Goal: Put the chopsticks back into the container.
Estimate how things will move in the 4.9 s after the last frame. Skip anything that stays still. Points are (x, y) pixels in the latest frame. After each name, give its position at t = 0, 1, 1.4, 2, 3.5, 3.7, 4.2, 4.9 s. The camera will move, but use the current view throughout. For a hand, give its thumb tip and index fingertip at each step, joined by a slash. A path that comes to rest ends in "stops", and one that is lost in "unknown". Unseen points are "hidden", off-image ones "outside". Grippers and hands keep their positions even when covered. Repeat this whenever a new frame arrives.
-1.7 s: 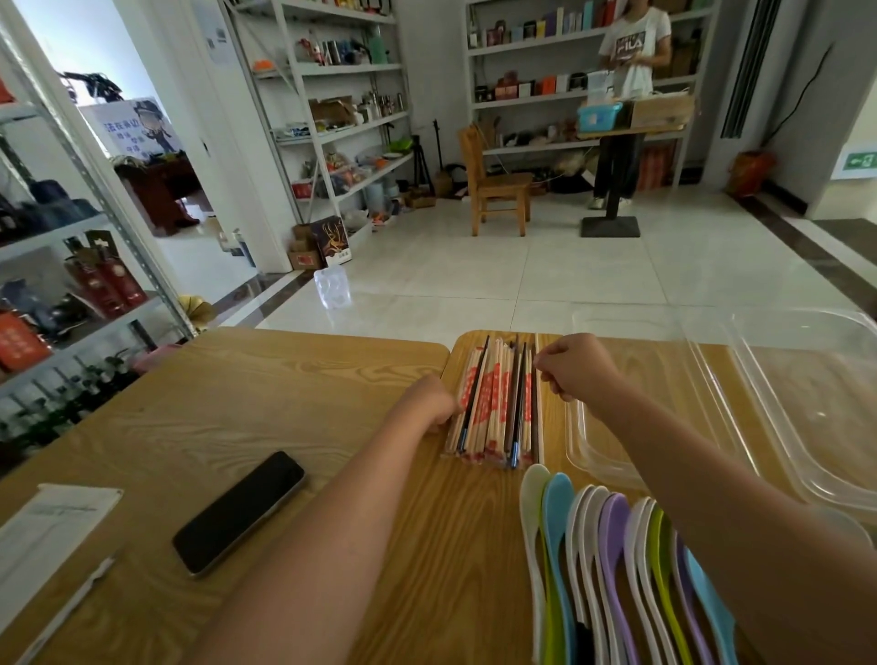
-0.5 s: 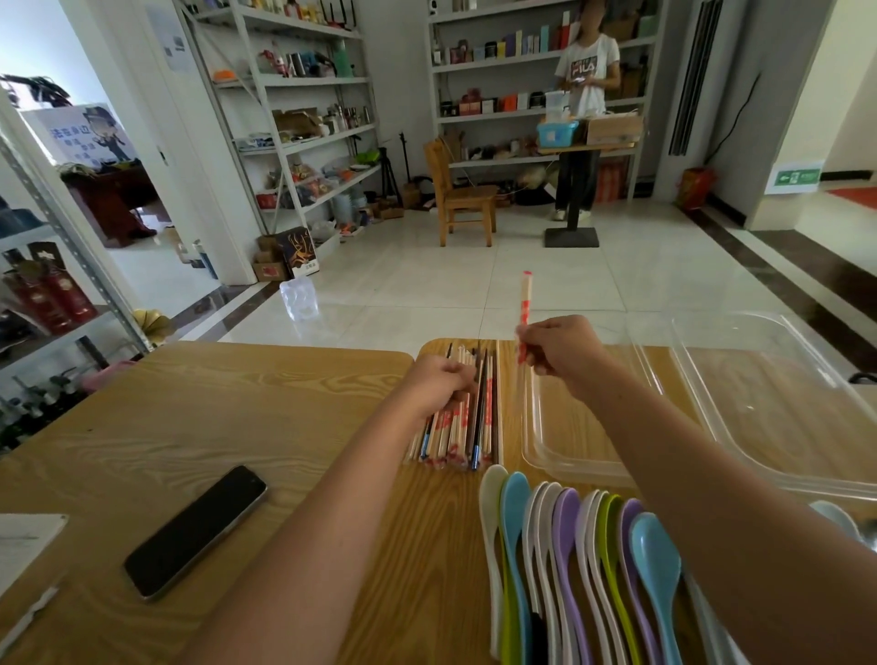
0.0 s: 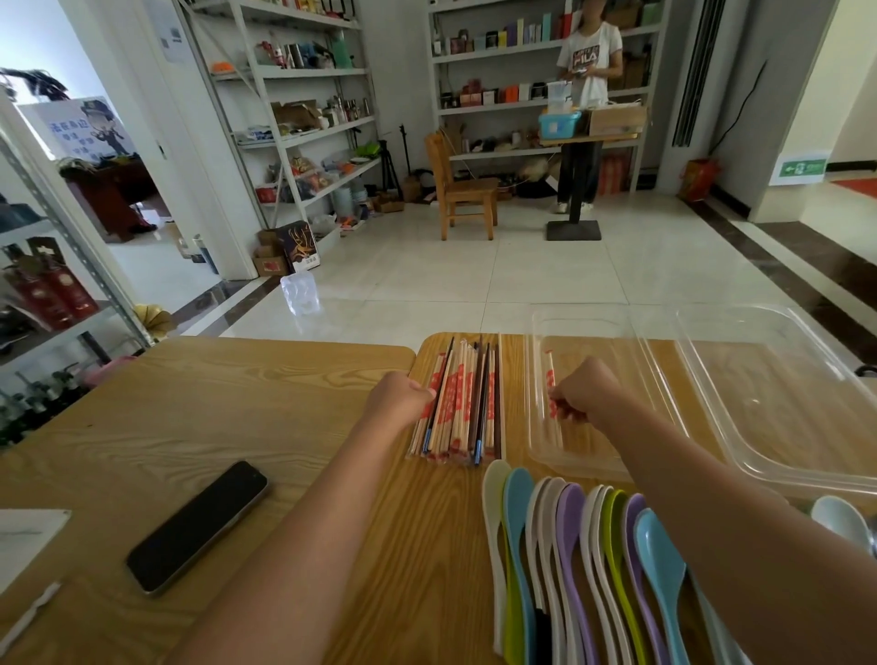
red-printed wrapped chopsticks: (551, 388) (552, 406) stops
dark and wrapped chopsticks bunch: (437, 395) (428, 398) (422, 402) (486, 356) (565, 407) (569, 416) stops
wrapped and bare wooden chopsticks: hidden hidden hidden hidden (340, 396) (387, 398) (442, 400) (488, 351)
left hand: (432, 389)/(425, 399) (429, 414)/(422, 417) (431, 416)/(419, 408) (486, 379)/(480, 390) (330, 423)/(328, 429) (375, 417)/(376, 426) (452, 419)/(434, 421) (482, 377)/(474, 397)
right hand: (553, 393)/(559, 403) (512, 359)/(518, 370) (500, 374)/(507, 382) (480, 350)/(495, 377) (564, 393)/(576, 405) (548, 372)/(564, 390) (536, 372)/(548, 386) (502, 354)/(516, 374)

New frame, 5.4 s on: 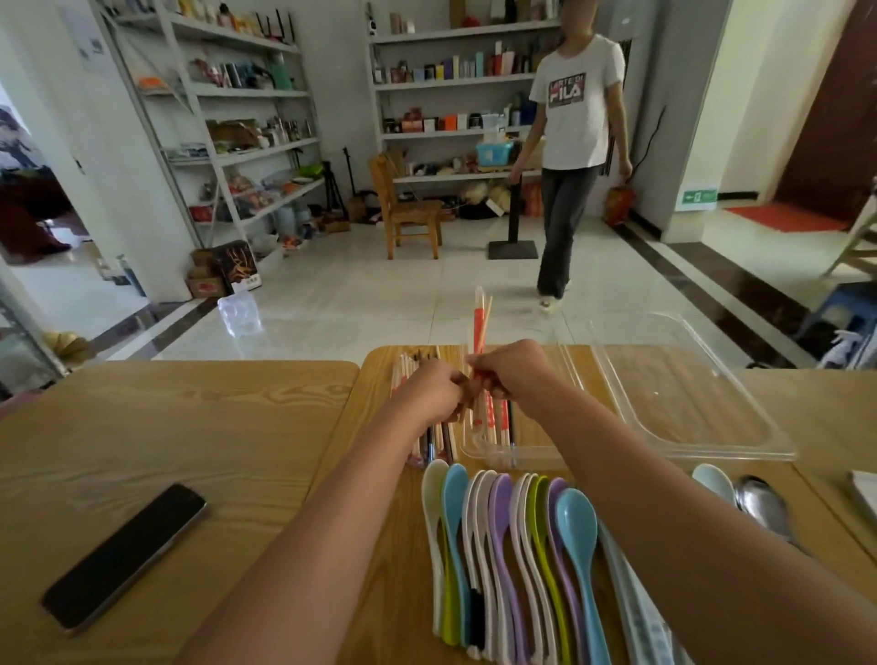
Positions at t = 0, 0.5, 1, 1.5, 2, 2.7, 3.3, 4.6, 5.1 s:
wrapped and bare wooden chopsticks: (480, 343) (521, 400) (499, 403) (499, 403) (499, 403) (499, 403) (499, 403) hidden hidden
red-printed wrapped chopsticks: hidden hidden (394, 408) (389, 398) (380, 387) (483, 346) (517, 400) (505, 413) hidden
left hand: (479, 382)/(474, 405) (414, 393)/(415, 406) (396, 414)/(385, 423) (393, 421)/(382, 430) (371, 404)/(364, 422) (475, 365)/(479, 388) (399, 372)/(402, 388) (383, 432)/(365, 430) (382, 421)/(367, 425)
right hand: (469, 360)/(477, 376) (516, 406)/(524, 413) (515, 409)/(515, 414) (502, 380)/(503, 389) (488, 378)/(490, 385) (481, 352)/(479, 368) (515, 407)/(521, 414) (489, 376)/(490, 385) (489, 381)/(489, 392)

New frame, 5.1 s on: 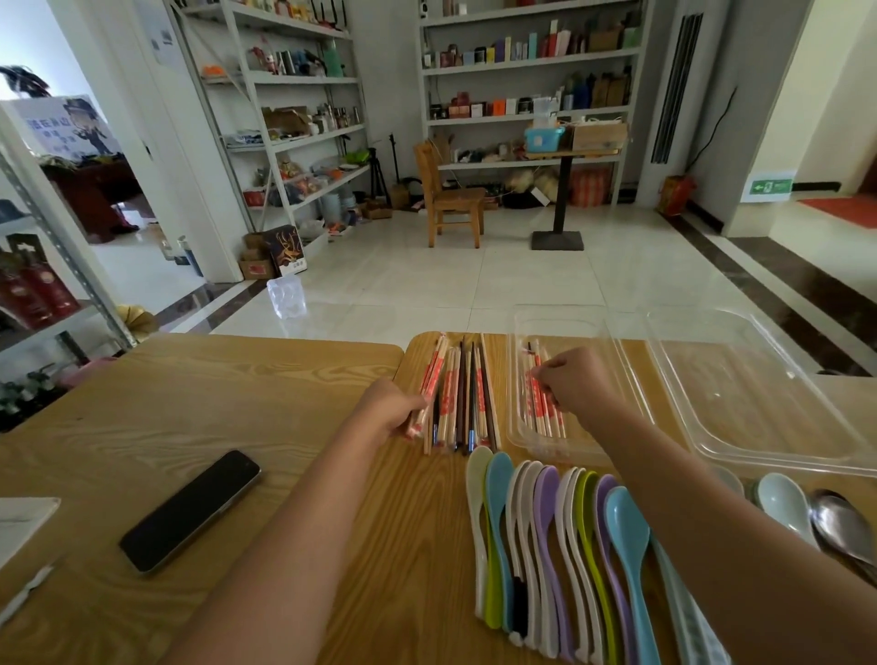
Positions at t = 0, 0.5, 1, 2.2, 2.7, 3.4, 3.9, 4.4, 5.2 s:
red-printed wrapped chopsticks: (429, 385) (531, 350) (578, 361) (572, 396) (572, 396) (572, 396) (572, 396) (572, 396) hidden
wrapped and loose chopsticks bunch: hidden hidden hidden (436, 395) (428, 397) (509, 367) (590, 365) (590, 385) hidden
left hand: (427, 404)/(412, 408) (519, 374)/(514, 395) (502, 362)/(502, 378) (450, 408)/(431, 417) (438, 414)/(418, 415) (517, 383)/(496, 405) (480, 367)/(475, 394) (471, 374)/(467, 400) (468, 408)/(438, 409)
right hand: (537, 372)/(537, 383) (517, 352)/(521, 367) (575, 368)/(577, 372) (548, 365)/(563, 379) (534, 369)/(546, 385) (499, 370)/(504, 375) (596, 375)/(594, 378) (578, 392)/(580, 398) (541, 367)/(530, 375)

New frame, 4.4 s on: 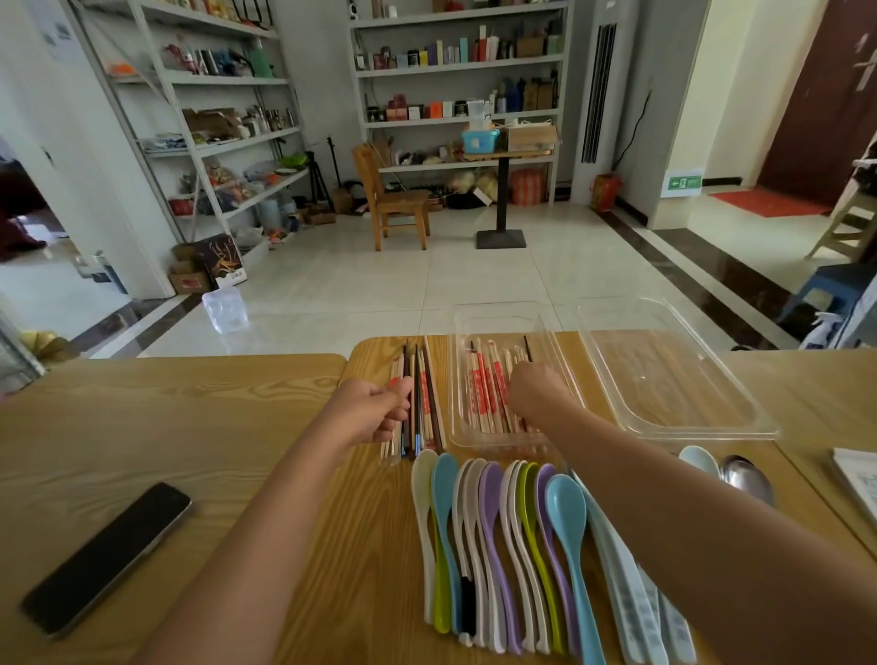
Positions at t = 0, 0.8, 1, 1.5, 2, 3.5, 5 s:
red-printed wrapped chopsticks: (393, 398) (393, 398) (389, 398) (377, 402) (414, 367) (522, 385) hidden
dark chopsticks with blue ends: (406, 398) (406, 398) (401, 398) (390, 401) (388, 403) (388, 403) (390, 393)
left hand: (410, 378)/(408, 404) (412, 412)/(383, 416) (401, 421)/(386, 427) (382, 427)/(368, 432) (422, 387)/(412, 410) (394, 387)/(396, 410) (399, 423)/(391, 435)
right hand: (518, 386)/(521, 391) (480, 365)/(470, 374) (478, 367)/(470, 368) (476, 366)/(469, 370) (435, 349)/(442, 371) (508, 393)/(516, 404) (451, 370)/(457, 388)

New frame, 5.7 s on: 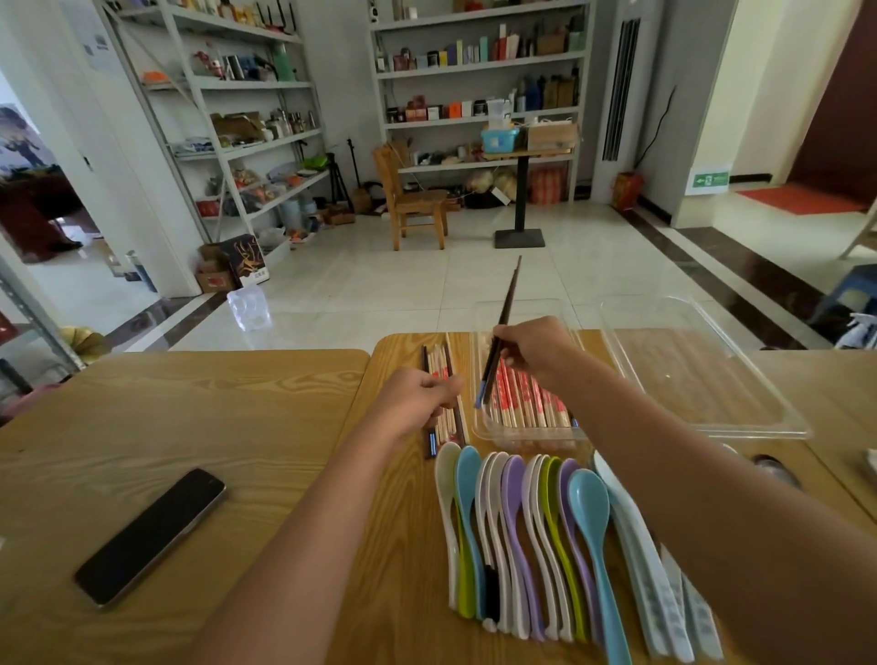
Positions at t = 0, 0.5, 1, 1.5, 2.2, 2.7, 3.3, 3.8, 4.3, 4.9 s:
dark chopsticks with blue ends: (497, 336) (495, 368) (492, 381) stops
dark chopsticks with blue ends: (429, 403) (429, 403) (429, 403) (426, 403) (412, 406) (410, 411) (431, 380) (477, 365) (528, 359) (534, 389)
left hand: (462, 375)/(455, 399) (426, 383)/(424, 401) (428, 388)/(424, 406) (437, 410)/(419, 417) (416, 426)/(410, 426) (411, 430)/(408, 432) (439, 394)/(436, 406) (480, 393)/(478, 403) (418, 378)/(416, 396) (424, 393)/(413, 417)
right hand: (495, 333)/(498, 345) (497, 380)/(505, 386) (509, 390)/(516, 394) (512, 343)/(514, 343) (506, 364)/(505, 369) (500, 370)/(500, 377) (472, 357)/(484, 375) (470, 362)/(475, 369) (523, 365)/(535, 372) (528, 385)/(532, 391)

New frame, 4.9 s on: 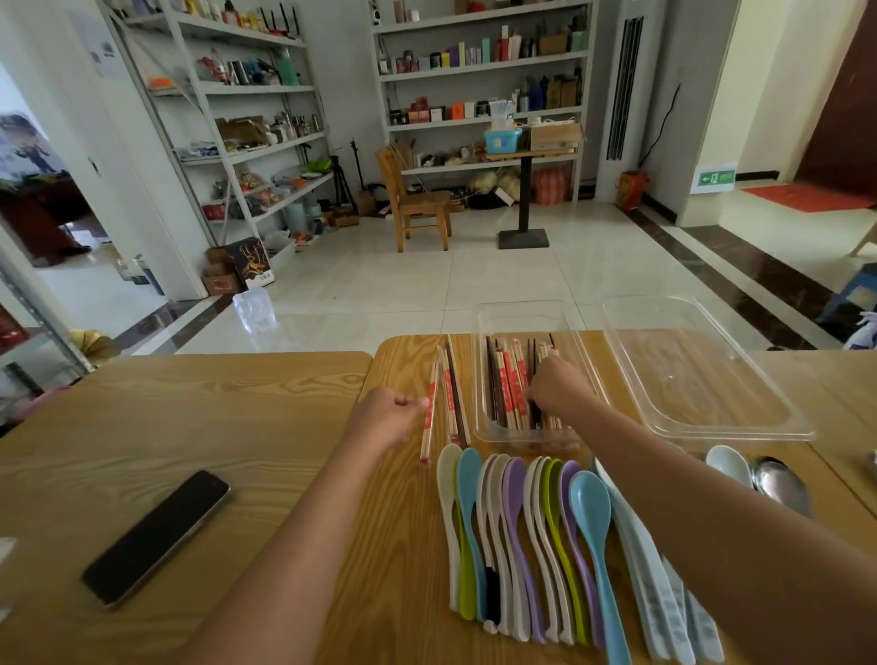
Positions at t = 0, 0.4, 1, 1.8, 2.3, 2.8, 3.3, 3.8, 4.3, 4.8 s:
red-printed wrapped chopsticks: (438, 402) (437, 400) (432, 400) (434, 383) (484, 356) (554, 353) (549, 388) (550, 399) stops
brown and pale chopstick pair: (458, 391) (458, 391) (458, 391) (458, 391) (458, 391) (458, 391) (458, 391) (458, 391) (452, 396) (461, 335)
left hand: (426, 395)/(415, 419) (440, 410)/(425, 419) (423, 408)/(424, 418) (443, 398)/(432, 404) (489, 377)/(487, 387) (465, 372)/(460, 378) (452, 395)/(450, 405) (464, 399)/(445, 397) (446, 416)/(438, 411) (465, 355)/(460, 366)
right hand: (531, 386)/(534, 392) (514, 362)/(522, 368) (512, 368)/(517, 378) (502, 359)/(515, 382) (474, 341)/(480, 356) (560, 350)/(560, 354) (545, 370)/(548, 372) (514, 358)/(524, 366) (500, 365)/(511, 375) (461, 322)/(465, 336)

